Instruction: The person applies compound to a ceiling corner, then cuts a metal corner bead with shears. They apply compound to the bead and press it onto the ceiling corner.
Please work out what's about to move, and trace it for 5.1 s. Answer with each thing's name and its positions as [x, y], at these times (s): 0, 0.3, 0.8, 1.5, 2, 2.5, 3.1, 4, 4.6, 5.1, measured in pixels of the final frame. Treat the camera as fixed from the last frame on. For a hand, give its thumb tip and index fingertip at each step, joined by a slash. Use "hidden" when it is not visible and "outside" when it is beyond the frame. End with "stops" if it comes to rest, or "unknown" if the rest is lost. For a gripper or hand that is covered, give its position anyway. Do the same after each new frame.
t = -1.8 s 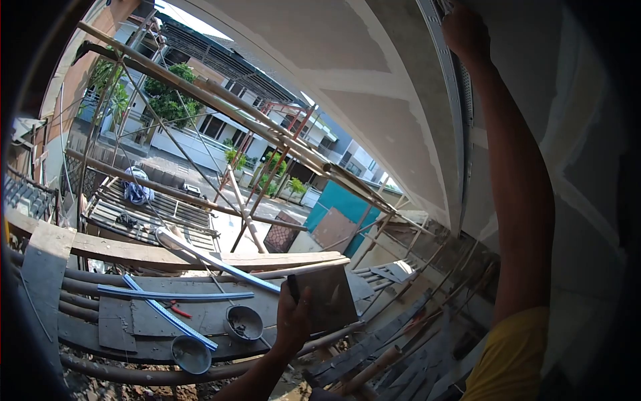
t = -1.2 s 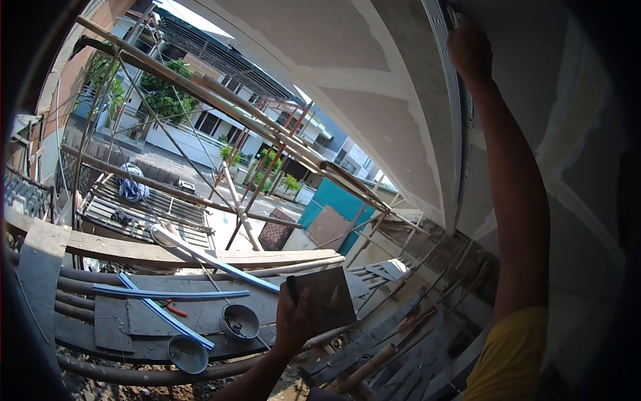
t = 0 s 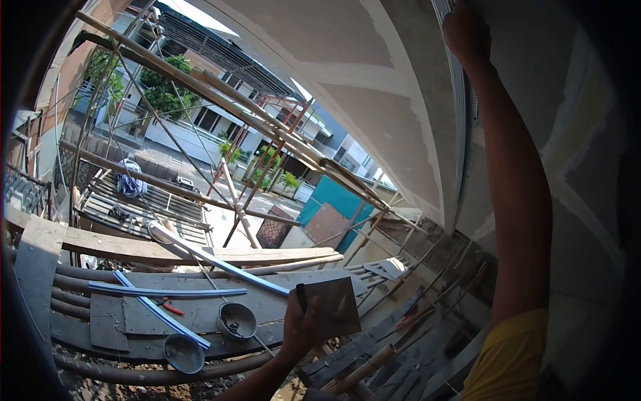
wide steel scraper with black grip: [330, 308] [327, 303] [308, 288] [288, 276] [304, 286] [304, 289] [303, 286] [287, 279] [295, 282] [297, 285]
narrow steel putty knife: [451, 5] [455, 31] [342, 267] [370, 251] outside outside [461, 18] [340, 269] [411, 81] outside
left hand: [315, 299]/[311, 292] [310, 295]/[310, 287] [289, 280]/[296, 268] [268, 268]/[262, 258] [283, 275]/[278, 267] [285, 280]/[280, 271] [281, 277]/[279, 265] [274, 268]/[267, 261] [273, 272]/[269, 265] [275, 275]/[272, 268]
right hand: [460, 15]/[462, 7] [457, 43]/[454, 25] [362, 291]/[347, 279] [390, 259]/[378, 257] [489, 2]/outside outside [463, 25]/[457, 7] [361, 284]/[347, 279] outside outside

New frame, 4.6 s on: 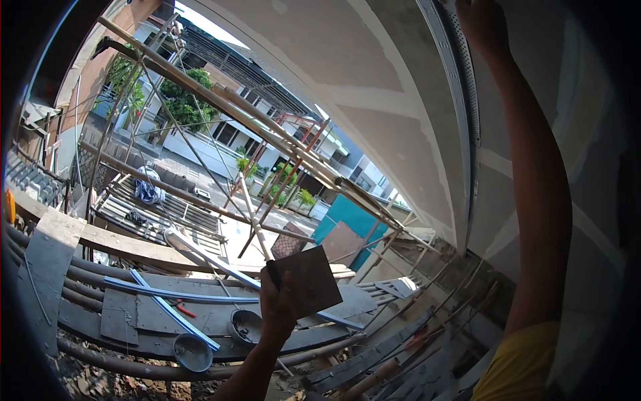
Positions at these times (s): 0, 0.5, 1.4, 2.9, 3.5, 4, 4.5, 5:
wide steel scraper with black grip: [306, 283] [308, 285] [301, 284] [283, 271] [295, 279] [295, 280] [293, 278] [300, 280]
narrow steel putty knife: [405, 114] outside hidden [375, 213] hidden hidden [380, 20] [357, 266]
left hand: [287, 272]/[285, 267] [290, 275]/[287, 270] [286, 276]/[283, 269] [266, 260]/[259, 254] [279, 269]/[274, 263] [277, 271]/[272, 263] [273, 267]/[272, 259] [282, 268]/[283, 258]
right hand: [466, 2]/outside outside [422, 1]/outside [397, 224]/[388, 214] outside outside [393, 40]/[380, 14] [373, 282]/[363, 271]

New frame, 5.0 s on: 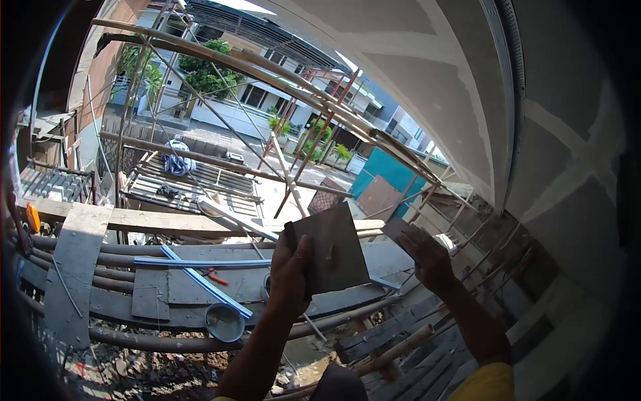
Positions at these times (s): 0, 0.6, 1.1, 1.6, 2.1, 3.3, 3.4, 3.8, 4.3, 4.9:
wide steel scraper with black grip: [329, 250] [374, 275] [302, 306] [302, 301] [332, 305] [304, 292] [299, 285] [329, 284] [243, 237] [282, 251]
narrow steel putty knife: [397, 230] [382, 291] [330, 301] [331, 299] [339, 311] [327, 302] [325, 306] [354, 284] [506, 36] hidden
left hand: [306, 236]/[308, 224] [358, 290]/[372, 278] [291, 301]/[295, 306] [293, 291]/[291, 292] [329, 322]/[336, 310] [294, 288]/[282, 280] [291, 288]/[280, 284] [318, 302]/[327, 293] [229, 249]/[227, 237] [263, 265]/[262, 252]
right hand: [414, 248]/[403, 236] [391, 288]/[382, 284] [340, 317]/[334, 312] [341, 315]/[333, 308] [342, 306]/[331, 303] [336, 308]/[330, 302] [338, 309]/[329, 303] [370, 292]/[357, 284] [510, 50]/[512, 39] outside

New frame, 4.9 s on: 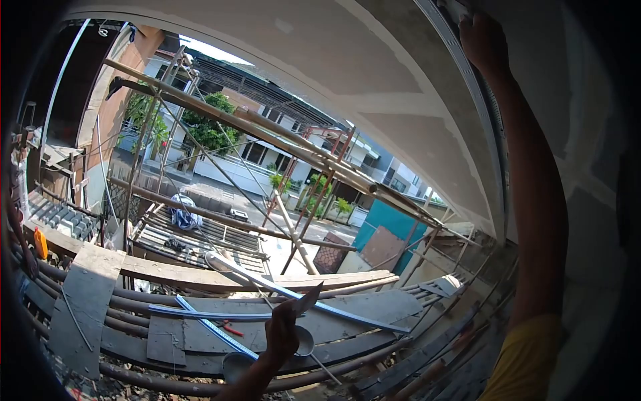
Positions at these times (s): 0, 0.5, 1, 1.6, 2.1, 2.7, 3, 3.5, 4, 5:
wide steel scraper with black grip: [306, 300] [313, 302] [322, 307] [322, 306] [323, 305] [340, 314] [338, 313] [335, 314] [342, 316] [286, 290]
narrow steel putty knife: [457, 12] [435, 2] [447, 8] outside outside outside outside outside outside [355, 247]
left hand: [291, 312]/[289, 301] [297, 315]/[297, 304] [308, 319]/[306, 307] [308, 318]/[305, 306] [310, 319]/[308, 308] [327, 327]/[325, 312] [324, 326]/[322, 312] [322, 327]/[322, 313] [329, 330]/[328, 316] [265, 285]/[266, 273]
right hand: [462, 17]/[472, 22] [440, 15]/[442, 13] [446, 20]/[446, 8] [447, 14]/[443, 2] [430, 14]/[429, 4] outside [436, 0]/outside outside outside [378, 272]/[360, 260]

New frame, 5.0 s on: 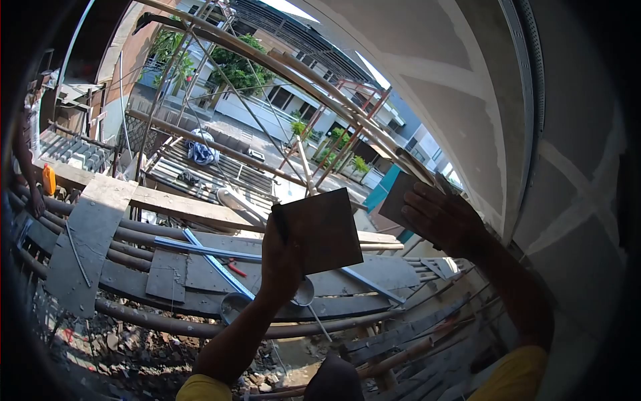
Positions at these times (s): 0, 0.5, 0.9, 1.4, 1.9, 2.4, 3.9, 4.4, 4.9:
wide steel scraper with black grip: [320, 232] [302, 224] [329, 245] [338, 253] [325, 242] [293, 224] [226, 320] [221, 317] [218, 320]
narrow steel putty knife: [401, 198] [433, 104] hidden hidden outside [349, 243] [242, 308] [241, 314] [236, 322]
left hand: [300, 223]/[301, 210] [277, 222]/[273, 213] [310, 240]/[304, 234] [323, 250]/[313, 241] [307, 236]/[303, 226] [272, 214]/[282, 213] [217, 317]/[225, 321] [213, 318]/[219, 321] [209, 323]/[217, 323]
right hand: [417, 230]/[404, 212] [460, 130]/[450, 114] unknown

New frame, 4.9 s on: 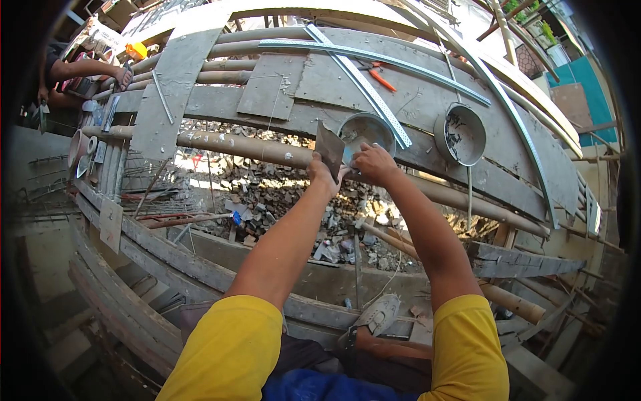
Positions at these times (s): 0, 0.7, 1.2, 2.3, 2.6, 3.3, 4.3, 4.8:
wide steel scraper with black grip: [329, 150] [373, 138] [447, 108] [596, 197] [597, 180] [594, 169] hidden hidden
narrow steel putty knife: [353, 160] [394, 128] [520, 146] hidden hidden hidden hidden hidden
left hand: [313, 154]/[328, 153] [351, 127]/[367, 131] [438, 70]/[437, 75] [603, 133]/[600, 124] [598, 104]/[594, 100] [589, 87]/[590, 87] unknown
right hand: [353, 178]/[359, 169] [417, 156]/[406, 134] [526, 183]/[529, 162] unknown

